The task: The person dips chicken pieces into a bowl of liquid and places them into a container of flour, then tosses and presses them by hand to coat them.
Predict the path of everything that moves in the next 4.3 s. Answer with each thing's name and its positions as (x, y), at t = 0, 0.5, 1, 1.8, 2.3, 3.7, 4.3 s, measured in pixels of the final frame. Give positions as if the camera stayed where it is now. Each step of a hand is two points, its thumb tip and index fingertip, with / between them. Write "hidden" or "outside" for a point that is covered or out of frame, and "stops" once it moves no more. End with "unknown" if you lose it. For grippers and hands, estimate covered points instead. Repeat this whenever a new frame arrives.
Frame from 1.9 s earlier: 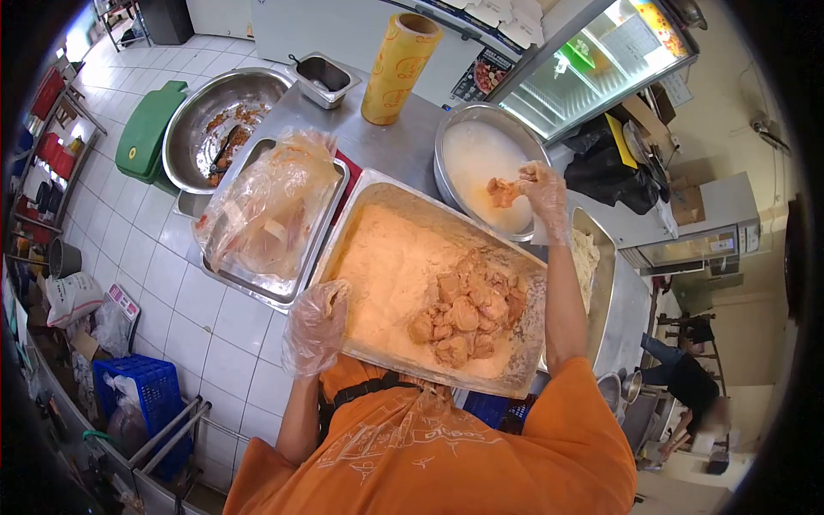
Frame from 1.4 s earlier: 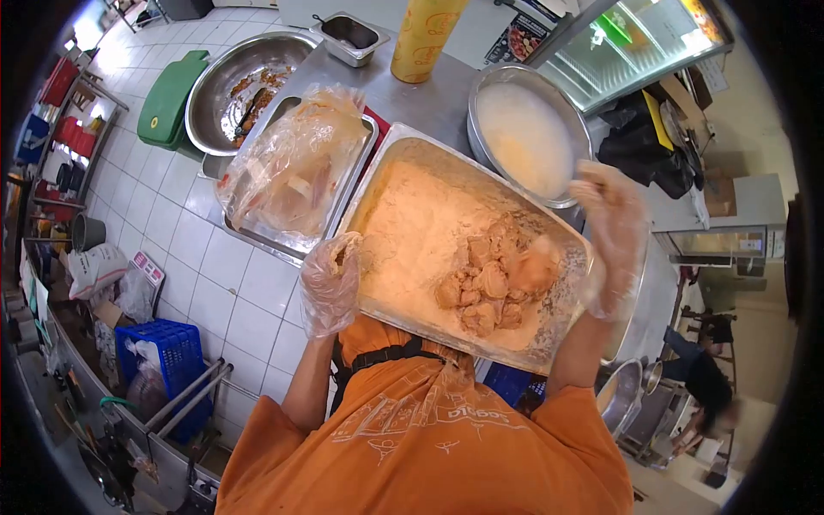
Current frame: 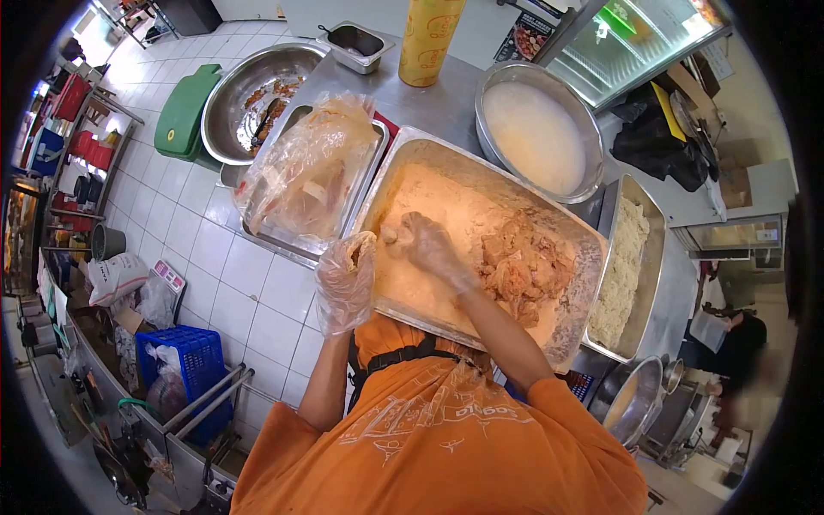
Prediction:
chicken piece: (393, 236) (428, 223) (429, 226) (411, 240) (417, 235) (524, 156) (539, 153)
right hand: (400, 246)/(404, 220) (438, 214)/(441, 209) (447, 223)/(447, 221) (421, 230)/(416, 226) (417, 225)/(421, 225) (550, 140)/(547, 128) (531, 147)/(539, 142)

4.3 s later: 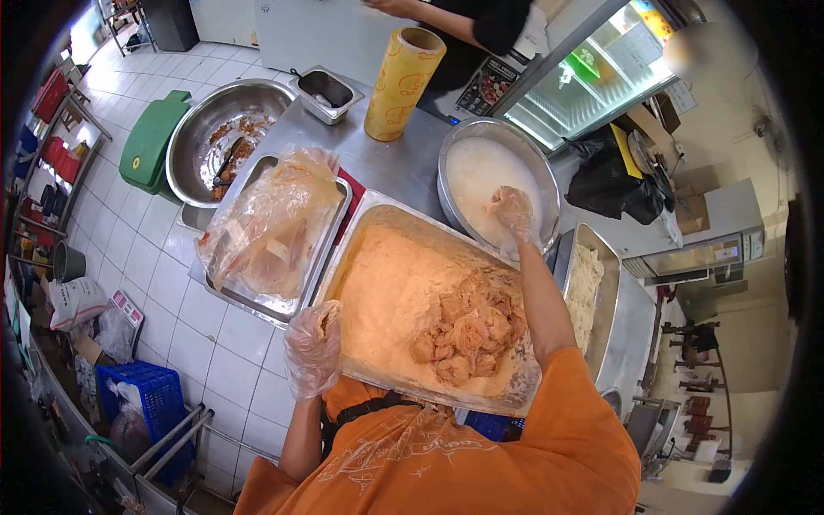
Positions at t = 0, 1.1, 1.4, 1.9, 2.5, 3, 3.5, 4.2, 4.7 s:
chicken piece: (497, 209) (527, 289) (514, 290) (496, 290) (475, 291) (475, 291) (475, 291) hidden hidden
left hand: (333, 316)/(331, 307) (339, 312)/(337, 305) (420, 322)/(419, 312) (456, 353)/(442, 356) (378, 279)/(377, 266) (357, 342)/(358, 328) (439, 337)/(426, 334) (415, 280)/(422, 262) (380, 266)/(382, 251)
right hand: (490, 206)/(498, 201) (569, 268)/(571, 259) (549, 290)/(522, 261) (512, 275)/(456, 242) (383, 289)/(393, 270) (376, 344)/(379, 326) (396, 337)/(401, 322) (441, 298)/(447, 280) (393, 277)/(403, 260)

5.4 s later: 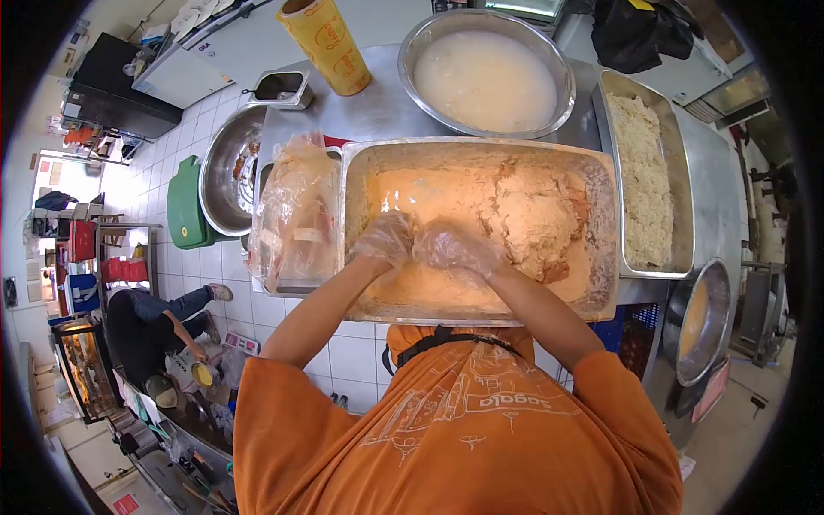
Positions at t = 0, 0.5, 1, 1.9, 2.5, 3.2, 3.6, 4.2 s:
pile of chicken pieces: (533, 223) (533, 223) (533, 223) (528, 233) (515, 222) (501, 217) (507, 212) (485, 217)
left hand: (402, 239)/(398, 226) (414, 276)/(408, 269) (445, 246)/(458, 263) (501, 240)/(495, 253) (452, 230)/(434, 235) (472, 230)/(463, 243) (460, 188)/(438, 176) (445, 205)/(436, 186)
right hand: (422, 247)/(422, 240) (436, 288)/(433, 282) (438, 291)/(440, 285) (549, 247)/(552, 252) (515, 242)/(504, 260) (503, 256)/(494, 272) (560, 248)/(542, 256) (502, 203)/(495, 214)

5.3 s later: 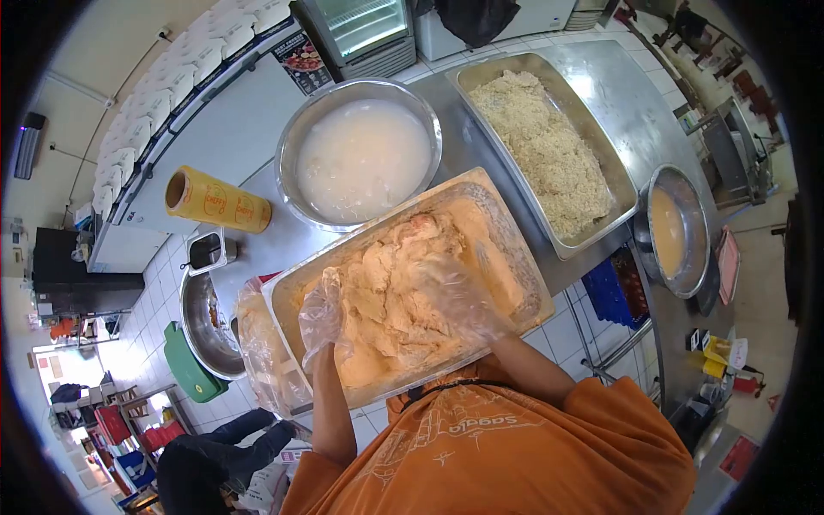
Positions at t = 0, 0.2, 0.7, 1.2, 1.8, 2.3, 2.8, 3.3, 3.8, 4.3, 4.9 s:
pile of chicken pieces: (399, 290) (402, 287) (399, 296) (409, 294) (417, 302) (399, 307) (397, 308) (393, 301) (397, 297) (388, 297) (393, 302)
left hand: (329, 277)/(330, 278) (332, 262)/(325, 279) (358, 258)/(350, 264) (347, 281)/(344, 290) (342, 261)/(346, 272) (355, 301)/(369, 300) (366, 341)/(361, 337) (391, 321)/(385, 287) (420, 323)/(416, 323) (327, 318)/(330, 333) (364, 282)/(377, 267)
right hand: (432, 276)/(430, 250) (462, 235)/(464, 211) (413, 263)/(407, 246) (402, 296)/(393, 283) (393, 287)/(384, 275) (382, 305)/(374, 295) (468, 267)/(465, 253) (413, 294)/(429, 299) (433, 301)/(441, 291) (431, 254)/(435, 227) (394, 258)/(394, 245)

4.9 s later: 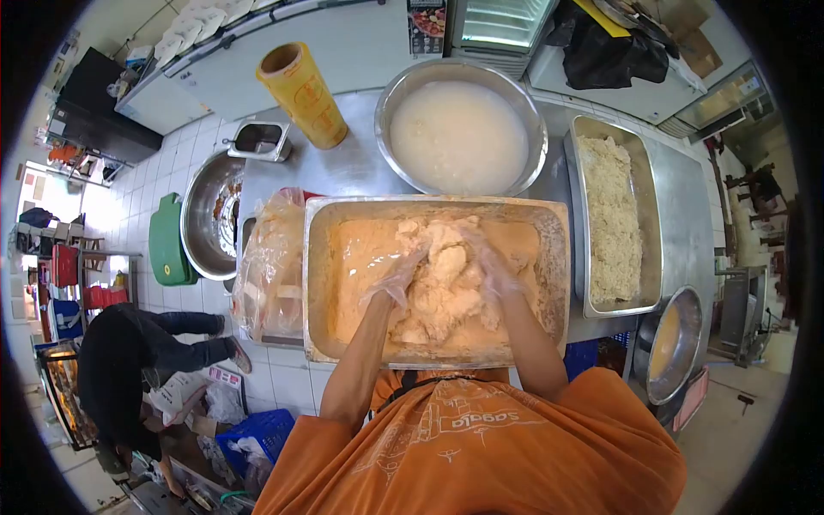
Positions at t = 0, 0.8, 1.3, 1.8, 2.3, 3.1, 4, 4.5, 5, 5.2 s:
pile of chicken pieces: (440, 277) (439, 276) (442, 282) (434, 279) (422, 287) (437, 275) (441, 267) (446, 275) (434, 267) (434, 267)
left hand: (430, 244)/(434, 237) (417, 260)/(419, 270) (382, 247)/(372, 246) (415, 214)/(395, 221) (410, 247)/(408, 249) (420, 250)/(425, 255) (436, 278)/(435, 278) (399, 267)/(387, 260) (393, 226)/(362, 227) (403, 238)/(389, 222)
right hand: (469, 237)/(463, 226) (462, 287)/(470, 277) (477, 297)/(478, 275) (470, 238)/(478, 233) (461, 260)/(453, 261) (458, 265)/(442, 277) (456, 276)/(447, 300) (488, 282)/(499, 253) (469, 240)/(487, 224) (479, 220)/(477, 208)

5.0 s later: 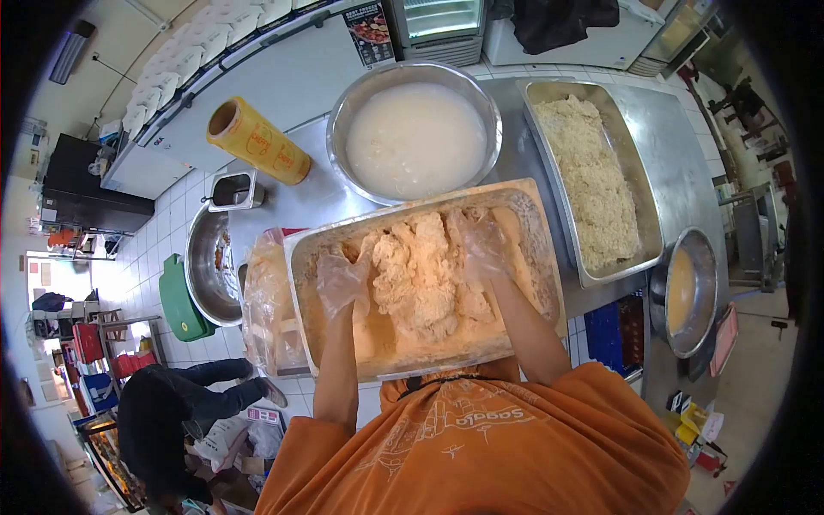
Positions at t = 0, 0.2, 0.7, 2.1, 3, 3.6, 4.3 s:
pile of chicken pieces: (418, 273) (417, 273) (432, 284) (434, 276) (414, 268) (426, 272) (426, 283)
left hand: (367, 244)/(341, 251) (382, 252)/(368, 239) (411, 254)/(407, 243) (385, 305)/(375, 321) (360, 282)/(344, 282) (414, 261)/(414, 250) (377, 306)/(369, 298)
right hand: (448, 237)/(464, 217) (446, 218)/(446, 206) (446, 237)/(441, 239) (492, 288)/(483, 302) (480, 253)/(471, 229) (434, 241)/(432, 243) (487, 293)/(497, 298)

